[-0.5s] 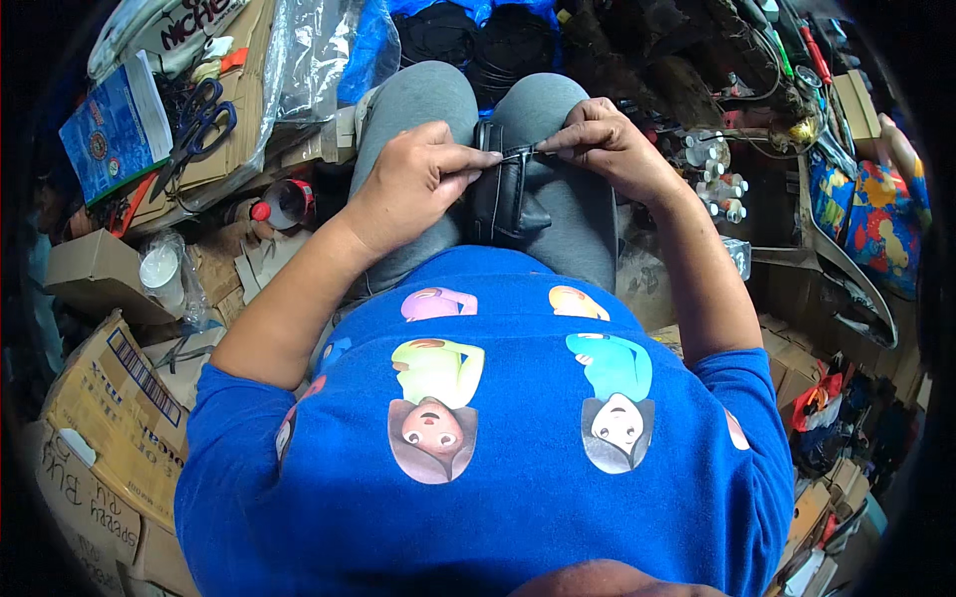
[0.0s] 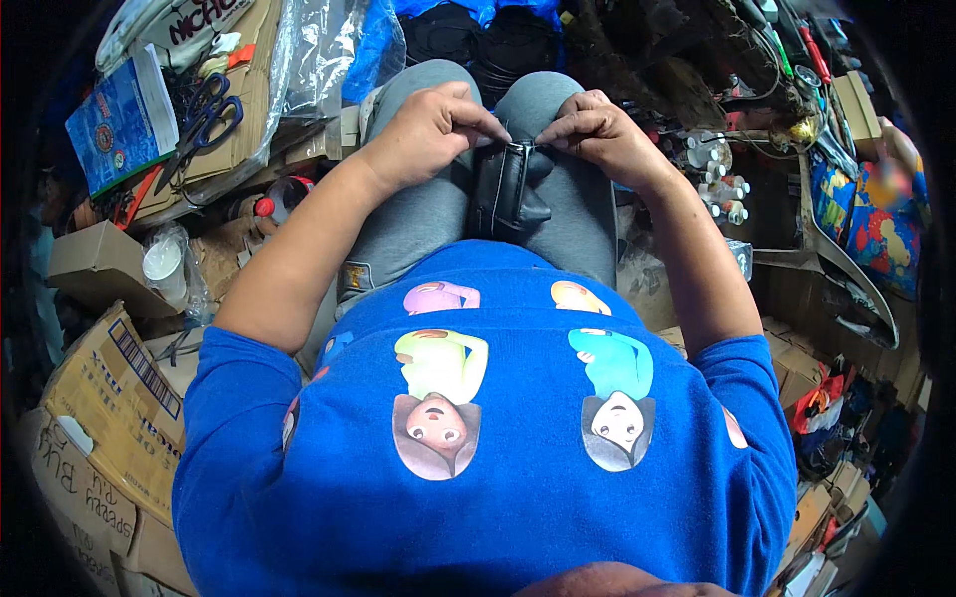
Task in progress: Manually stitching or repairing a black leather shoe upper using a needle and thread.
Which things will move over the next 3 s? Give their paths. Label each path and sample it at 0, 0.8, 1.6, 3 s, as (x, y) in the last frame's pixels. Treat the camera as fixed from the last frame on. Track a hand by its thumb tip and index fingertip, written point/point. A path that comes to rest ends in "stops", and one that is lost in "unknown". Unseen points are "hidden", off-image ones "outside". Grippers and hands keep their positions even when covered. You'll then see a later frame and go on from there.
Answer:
left hand: (458, 141)/(502, 137) (487, 151)/(496, 135) (485, 147)/(493, 141) (477, 64)/(478, 26)
right hand: (562, 150)/(541, 140) (542, 163)/(541, 143) (555, 152)/(555, 139) (602, 63)/(592, 53)

